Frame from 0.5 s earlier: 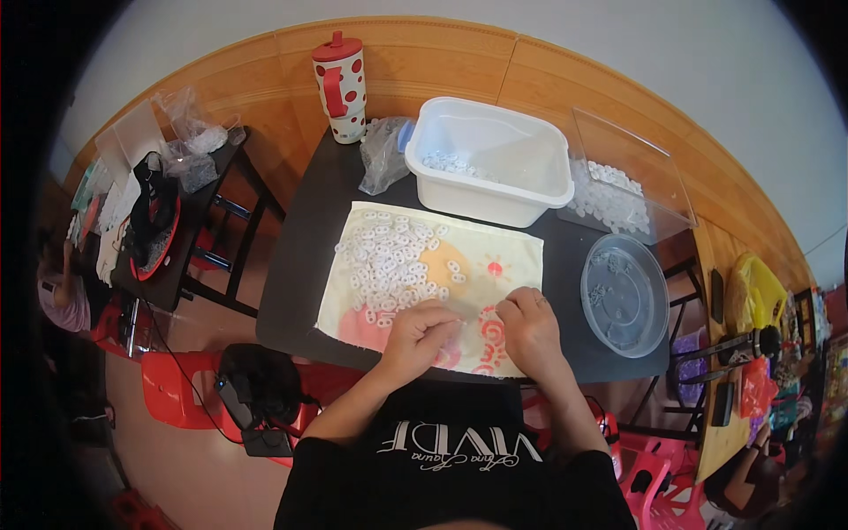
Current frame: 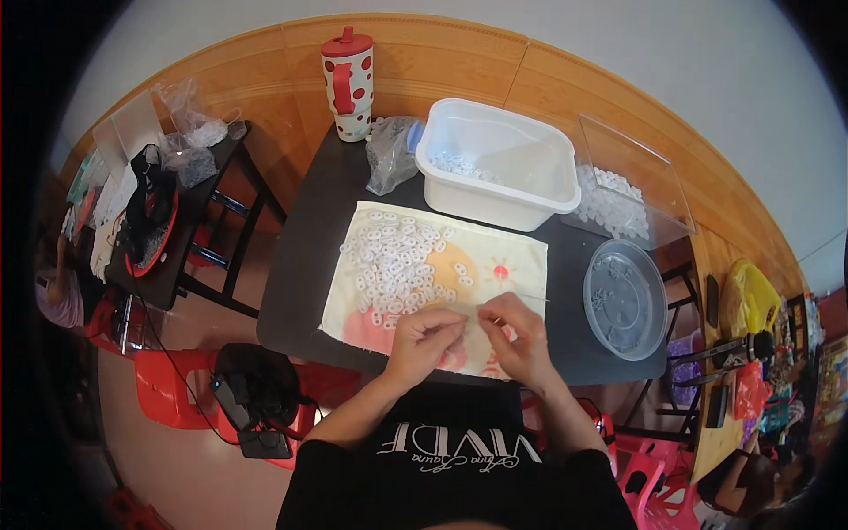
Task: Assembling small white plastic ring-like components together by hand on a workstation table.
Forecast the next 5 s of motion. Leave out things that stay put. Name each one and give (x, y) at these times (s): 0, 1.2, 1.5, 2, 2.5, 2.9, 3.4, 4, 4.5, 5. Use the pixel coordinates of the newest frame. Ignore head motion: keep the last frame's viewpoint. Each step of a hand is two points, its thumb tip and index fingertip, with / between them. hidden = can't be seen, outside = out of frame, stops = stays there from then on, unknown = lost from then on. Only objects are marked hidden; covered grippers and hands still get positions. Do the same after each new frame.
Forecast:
small white plastic ring piece: (465, 280) (475, 312) (478, 316) (479, 320) (472, 326) (468, 328) hidden hidden hidden hidden
left hand: (459, 328)/(469, 323) (463, 332)/(468, 305) (466, 335)/(471, 307) (464, 339)/(471, 310) (463, 338)/(468, 313) (458, 332)/(466, 314) (451, 341)/(462, 325) (451, 348)/(462, 334) (448, 340)/(457, 315) (458, 344)/(465, 330)
right hand: (484, 321)/(480, 310) (481, 313)/(477, 308) (482, 317)/(478, 311) (485, 317)/(480, 312) (480, 331)/(476, 325) (476, 332)/(474, 325) (476, 337)/(470, 332) (475, 349)/(468, 340) (485, 336)/(483, 331) (623, 195)/(623, 193)

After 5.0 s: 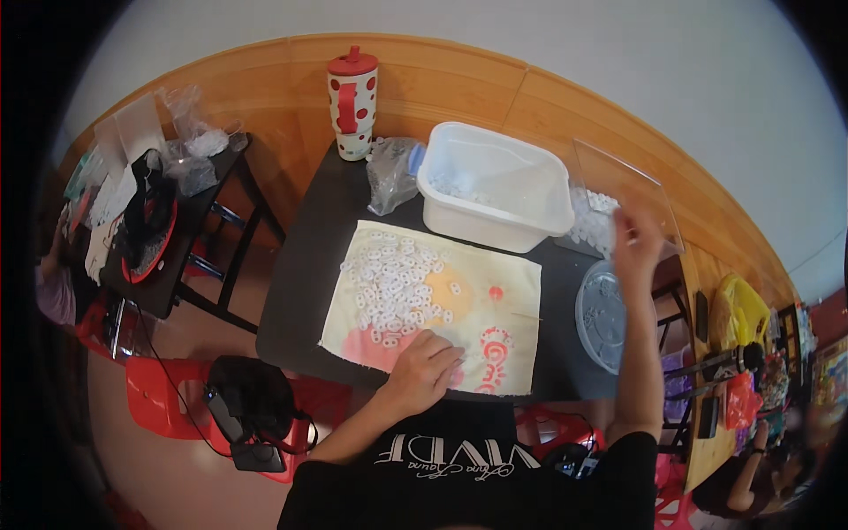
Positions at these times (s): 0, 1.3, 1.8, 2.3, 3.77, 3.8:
small white plastic ring piece: (454, 288) (475, 346) (461, 345) (462, 343) (473, 347) (473, 346)
right hand: (615, 217)/(615, 215) (500, 341)/(499, 335) (523, 346)/(522, 341) (508, 345)/(508, 342) stops

